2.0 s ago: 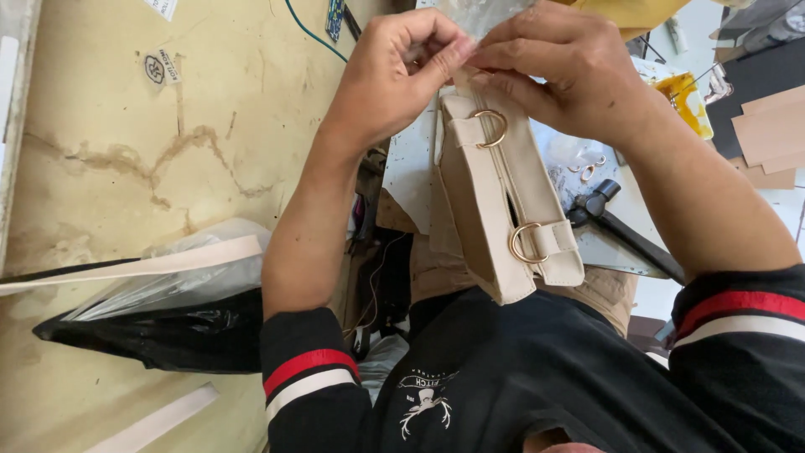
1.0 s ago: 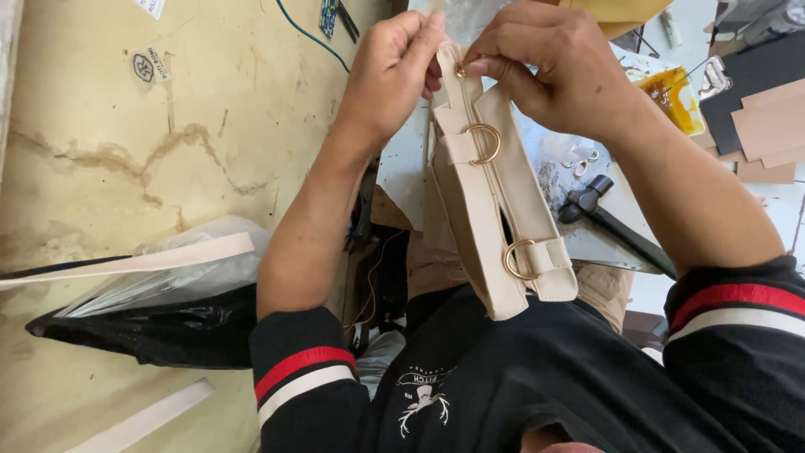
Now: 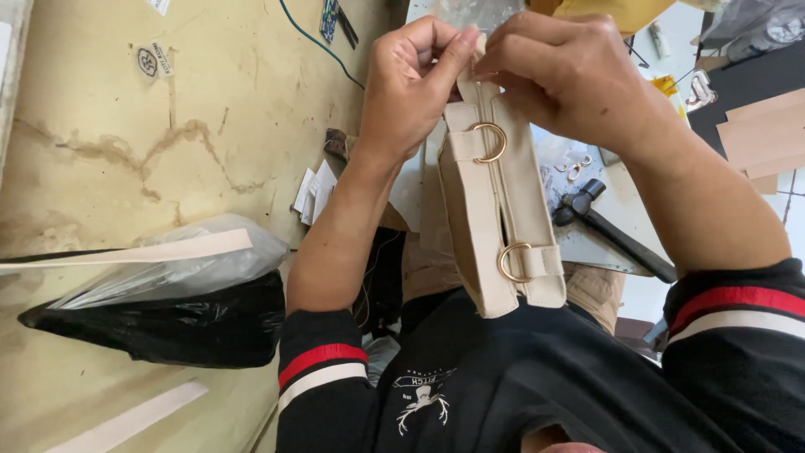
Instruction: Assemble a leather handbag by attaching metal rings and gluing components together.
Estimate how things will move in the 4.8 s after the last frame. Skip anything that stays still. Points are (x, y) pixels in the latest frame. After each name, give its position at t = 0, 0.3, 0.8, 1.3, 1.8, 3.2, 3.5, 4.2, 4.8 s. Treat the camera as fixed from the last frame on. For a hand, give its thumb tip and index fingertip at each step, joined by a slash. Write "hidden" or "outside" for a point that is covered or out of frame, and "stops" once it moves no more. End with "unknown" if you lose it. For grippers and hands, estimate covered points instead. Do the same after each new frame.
cream handbag with gold D-rings and open tan side: (499, 201) (486, 198) (519, 202) (524, 208) (523, 211) (516, 195) stops
gold zipper slider with pull tab: (478, 72) (480, 64) (502, 55) (524, 45) (520, 52) (490, 30) (489, 25) (500, 34) (502, 43)
left hand: (475, 33)/(473, 61) (471, 15)/(467, 58) (516, 94)/(502, 92) (501, 93)/(483, 85) (491, 93)/(475, 81) (491, 58)/(487, 51) (492, 60)/(487, 50) stops
right hand: (498, 61)/(487, 72) (492, 42)/(493, 61) (546, 15)/(528, 39) (540, 23)/(533, 33) (529, 54)/(536, 51) (491, 30)/(497, 28) (507, 21)/(503, 22) (513, 38)/(514, 30) (506, 46)/(510, 33)

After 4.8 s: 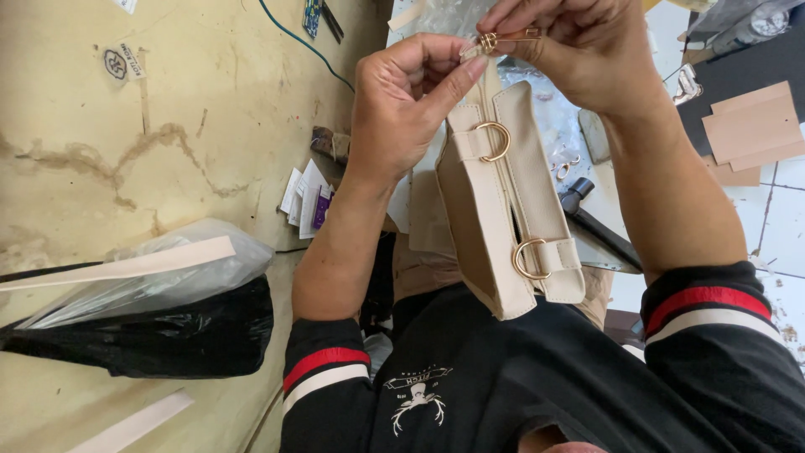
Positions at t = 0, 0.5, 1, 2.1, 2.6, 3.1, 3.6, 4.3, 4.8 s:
gold zipper slider with pull tab: (491, 42) (490, 46) (495, 49) (502, 54) (503, 57) (522, 43) (544, 40) (539, 52) (531, 52)
left hand: (482, 67)/(477, 52) (484, 66)/(480, 51) (489, 68)/(484, 53) (497, 66)/(496, 46) (493, 67)/(496, 51) (476, 59)/(468, 26) (464, 69)/(433, 26) (481, 72)/(458, 26) (481, 76)/(461, 32)
right hand: (495, 45)/(498, 32) (499, 58)/(506, 36) (503, 55)/(509, 38) (505, 57)/outside (498, 72)/outside (517, 60)/(547, 6) (549, 45)/(542, 20) (541, 58)/(540, 31) (534, 58)/(530, 34)

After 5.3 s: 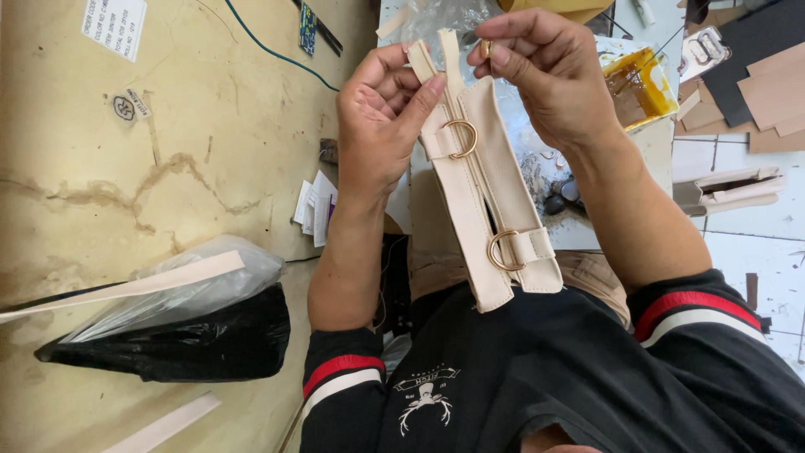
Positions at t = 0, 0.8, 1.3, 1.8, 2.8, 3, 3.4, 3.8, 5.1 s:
gold zipper slider with pull tab: (485, 49) (489, 54) (514, 45) (520, 53) (523, 82) (487, 44) (430, 33) (424, 34) (430, 48)
left hand: (443, 80)/(427, 54) (441, 78)/(433, 65) (440, 83)/(436, 58) (431, 81)/(435, 63) (407, 85)/(397, 58) (418, 66)/(408, 43) (423, 61)/(419, 48) (424, 60)/(421, 52) (415, 47)/(425, 51)
right hand: (491, 55)/(481, 30) (484, 74)/(494, 30) (519, 48)/(509, 33) (527, 44)/(521, 48) (533, 78)/(528, 68) (496, 46)/(491, 30) (433, 29)/(435, 17) (431, 28)/(425, 17) (444, 11)/(435, 13)

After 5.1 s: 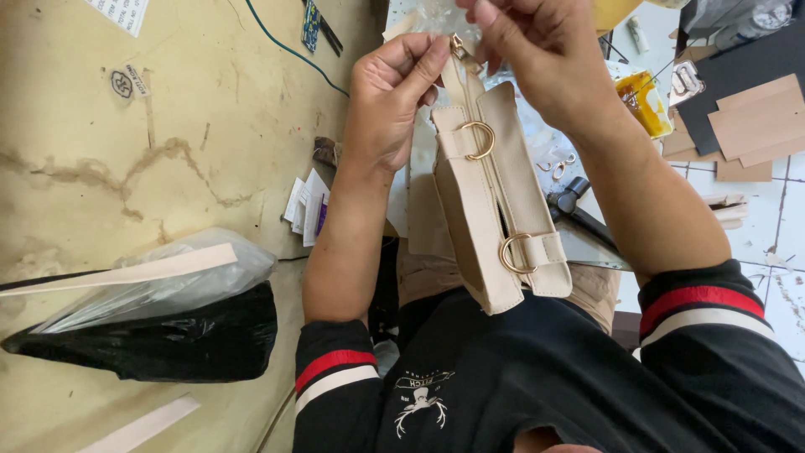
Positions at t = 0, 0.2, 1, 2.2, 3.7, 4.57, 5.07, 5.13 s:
cream handbag with gold D-rings and open tan side: (498, 195) (496, 195) (494, 198) (489, 197) (462, 209) (467, 206) (479, 199) (482, 199)
gold zipper slider with pull tab: (459, 48) (459, 53) (452, 67) (454, 69) (463, 60) (459, 65) (457, 34) (468, 38)
left hand: (445, 45)/(453, 51) (441, 46)/(449, 51) (442, 50)/(447, 66) (444, 50)/(448, 65) (454, 35)/(454, 62) (458, 32)/(453, 61) (445, 11)/(442, 29) (465, 14)/(456, 36)
right hand: (478, 12)/(466, 14) (465, 38)/(472, 63) (460, 71)/(483, 85) (464, 68)/(476, 74) (468, 64)/(478, 65) (459, 76)/(475, 96) (479, 57)/(502, 18) (477, 54)/(502, 25)

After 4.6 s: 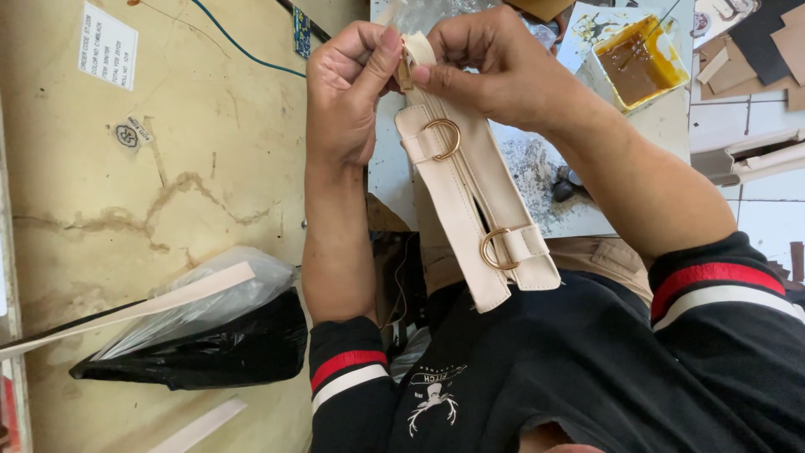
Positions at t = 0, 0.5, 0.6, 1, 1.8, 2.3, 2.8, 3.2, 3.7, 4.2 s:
cream handbag with gold D-rings and open tan side: (473, 191) (483, 183) (485, 183) (480, 187) (430, 126) (382, 88) (360, 98) stops
gold zipper slider with pull tab: (405, 65) (391, 36) (401, 39) (482, 91) (573, 149) (547, 158) (528, 164) stops
cream handbag with open zipper and gold hardware: (752, 159) (752, 159) (752, 159) (752, 159) (752, 159) (752, 159) (752, 159) (752, 159) (752, 159) (692, 173)
left hand: (395, 33)/(402, 61) (373, 17)/(376, 34) (390, 18)/(390, 39) (442, 141)/(400, 135) (420, 73)/(389, 48) (408, 96)/(399, 60) (448, 217)/(430, 177) (587, 265)/(581, 260) (628, 222)/(632, 195) (623, 239)/(617, 210)
right hand: (411, 74)/(434, 90) (427, 51)/(441, 6) (425, 49)/(442, 14) unknown

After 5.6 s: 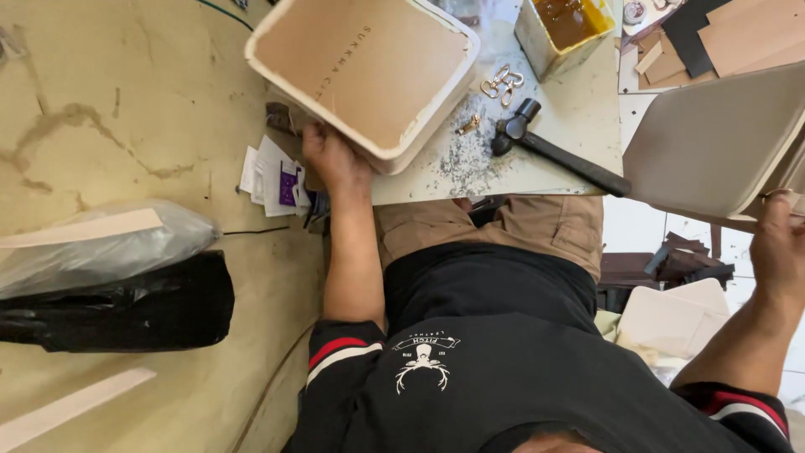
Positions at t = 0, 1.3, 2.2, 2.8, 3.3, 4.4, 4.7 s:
cream handbag with gold D-rings and open tan side: (362, 76) (394, 57) stops
cream handbag with open zipper and gold hardware: (721, 145) outside outside outside outside outside outside
left hand: (335, 112)/(329, 108) (693, 261)/(734, 201) (717, 234)/(727, 230) (725, 241)/(732, 237) (730, 239)/(728, 242) (739, 201)/(707, 229) (753, 191)/(752, 187)
right hand: (785, 192)/(773, 196) (679, 364)/(775, 326) (740, 253)/(744, 227) (743, 238)/(734, 229) (744, 234)/(733, 219) (750, 230)/(771, 224) (748, 224)/(767, 223)

